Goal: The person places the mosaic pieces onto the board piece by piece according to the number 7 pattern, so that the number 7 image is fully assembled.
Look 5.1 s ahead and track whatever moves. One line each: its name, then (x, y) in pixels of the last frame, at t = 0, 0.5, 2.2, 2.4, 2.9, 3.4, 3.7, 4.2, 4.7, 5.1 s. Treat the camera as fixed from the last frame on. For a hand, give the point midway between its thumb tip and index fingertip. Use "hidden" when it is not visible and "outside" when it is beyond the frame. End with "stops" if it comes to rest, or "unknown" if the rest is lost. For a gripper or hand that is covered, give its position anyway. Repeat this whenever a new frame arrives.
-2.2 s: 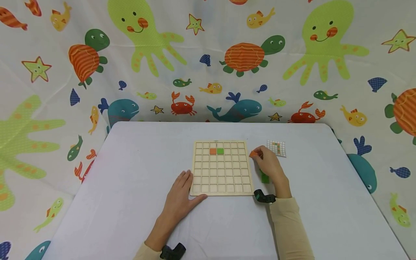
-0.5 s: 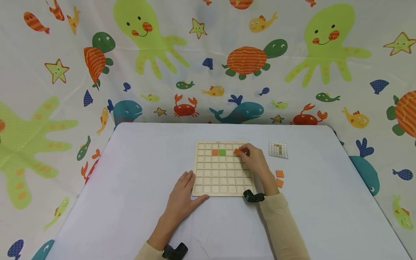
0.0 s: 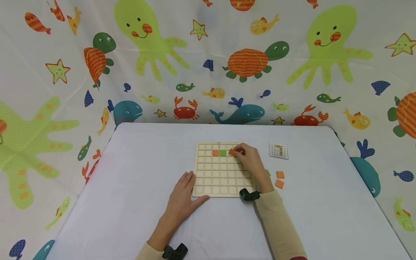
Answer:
right hand: (231, 151) (228, 150) (226, 151) (226, 152) (227, 151) (230, 147) (232, 147) (234, 148) (237, 150) (240, 152)

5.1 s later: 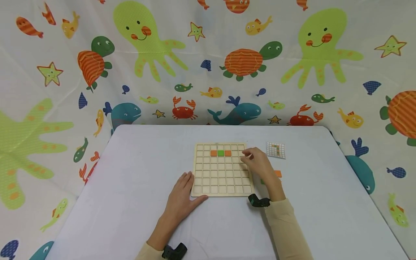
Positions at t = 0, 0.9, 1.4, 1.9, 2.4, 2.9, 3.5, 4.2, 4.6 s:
right hand: (239, 156) (247, 159) (252, 160) (255, 162) (259, 165) (261, 168) (260, 171) stops

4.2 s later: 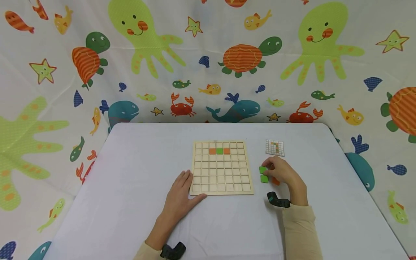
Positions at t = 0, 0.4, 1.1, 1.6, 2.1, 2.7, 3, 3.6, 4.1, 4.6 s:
green square mosaic tile: (263, 170) (262, 168) (260, 165) (257, 162) (252, 159) (248, 159) (246, 158) (240, 156) (233, 155) (229, 156)
right hand: (260, 171) (259, 170) (259, 165) (258, 162) (252, 160) (247, 159) (246, 158) (239, 156) (233, 155) (227, 156)

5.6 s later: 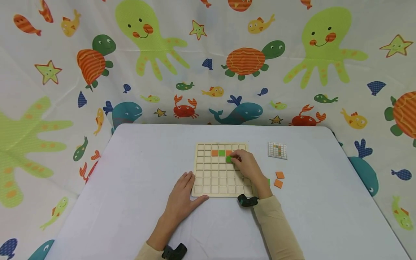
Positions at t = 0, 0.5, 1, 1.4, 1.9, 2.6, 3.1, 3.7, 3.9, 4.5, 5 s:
right hand: (227, 158) (226, 160) (226, 159) (226, 158) (227, 158) (229, 156) (230, 156) (232, 156) (233, 157) (237, 158) (243, 160)

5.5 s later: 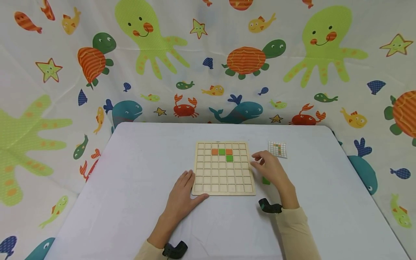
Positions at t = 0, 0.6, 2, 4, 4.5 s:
right hand: (249, 161) (256, 161) (271, 165) (277, 175) (277, 175)

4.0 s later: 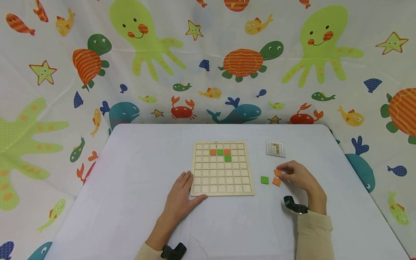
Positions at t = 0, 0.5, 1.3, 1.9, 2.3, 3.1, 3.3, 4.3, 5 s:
orange square mosaic tile: (278, 173) (278, 172) (278, 170) (275, 167) (272, 167) (268, 166) (266, 166) (262, 166) (256, 165)
right hand: (275, 174) (275, 174) (276, 171) (273, 168) (271, 167) (267, 166) (265, 166) (261, 165) (254, 165)

